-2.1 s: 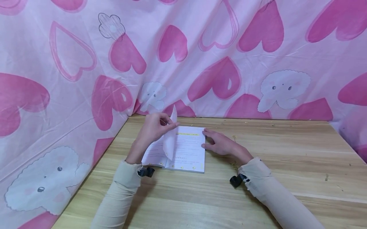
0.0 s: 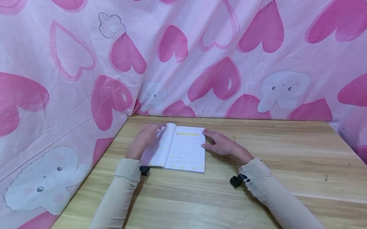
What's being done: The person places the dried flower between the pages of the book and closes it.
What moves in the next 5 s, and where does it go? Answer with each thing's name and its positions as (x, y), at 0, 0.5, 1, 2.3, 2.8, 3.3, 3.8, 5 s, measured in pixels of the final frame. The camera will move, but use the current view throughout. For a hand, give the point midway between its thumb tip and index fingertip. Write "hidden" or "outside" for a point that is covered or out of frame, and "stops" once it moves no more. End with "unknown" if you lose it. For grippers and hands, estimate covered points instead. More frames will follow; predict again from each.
small single-stem dried flower: (235, 138) (235, 138) hidden (230, 141) (228, 143) (227, 140) (223, 141) (220, 145)
left hand: (162, 133) (175, 135) stops

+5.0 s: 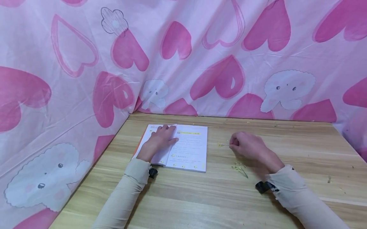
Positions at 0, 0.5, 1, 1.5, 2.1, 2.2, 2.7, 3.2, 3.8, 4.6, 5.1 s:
small single-stem dried flower: (222, 145) (223, 143) (218, 140) (208, 135) (194, 132) (192, 133) (189, 138) (191, 140) (195, 144) (193, 147) (190, 145)
left hand: (177, 133) (177, 133) (177, 133) (177, 133) (177, 134) (177, 134) (177, 134) (176, 135) (194, 143) stops
right hand: (232, 147) (233, 148) (226, 146) (213, 144) (200, 142) (198, 143) (196, 143) (203, 137) stops

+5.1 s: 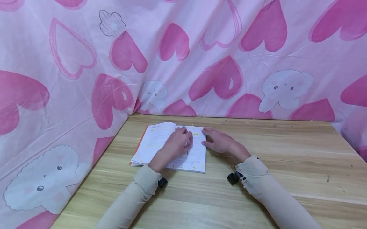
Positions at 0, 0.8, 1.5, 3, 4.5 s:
left hand: (192, 145) (203, 162) (198, 149) (174, 128) (168, 137)

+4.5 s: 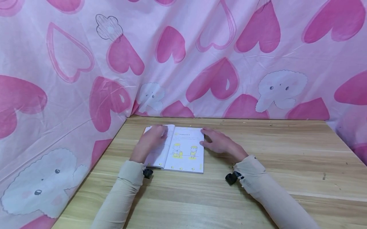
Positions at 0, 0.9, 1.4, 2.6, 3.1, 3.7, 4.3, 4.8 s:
branched yellow dried flower sprig: hidden hidden (234, 169) (228, 159) (219, 151) (220, 151) (220, 151) (217, 151)
left hand: (166, 138) (174, 136) stops
right hand: (201, 136) (202, 136) (210, 142) (228, 159) (220, 150) (232, 156) (230, 156) (229, 152)

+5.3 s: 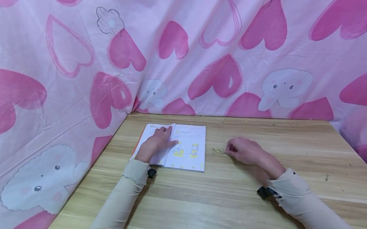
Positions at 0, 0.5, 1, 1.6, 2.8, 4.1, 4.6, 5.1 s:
branched yellow dried flower sprig: (219, 152) (218, 151) (214, 143) (201, 139) (187, 140) stops
right hand: (229, 155) (229, 153) (224, 148) (208, 146) (193, 146) (201, 137) (202, 137) unknown

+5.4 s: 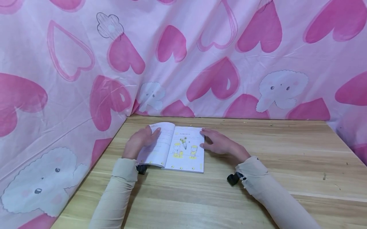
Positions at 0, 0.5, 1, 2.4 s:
orange-covered book: (170, 148) (172, 147) (176, 146) (184, 151)
left hand: (152, 129) (160, 125) (164, 124) (199, 138)

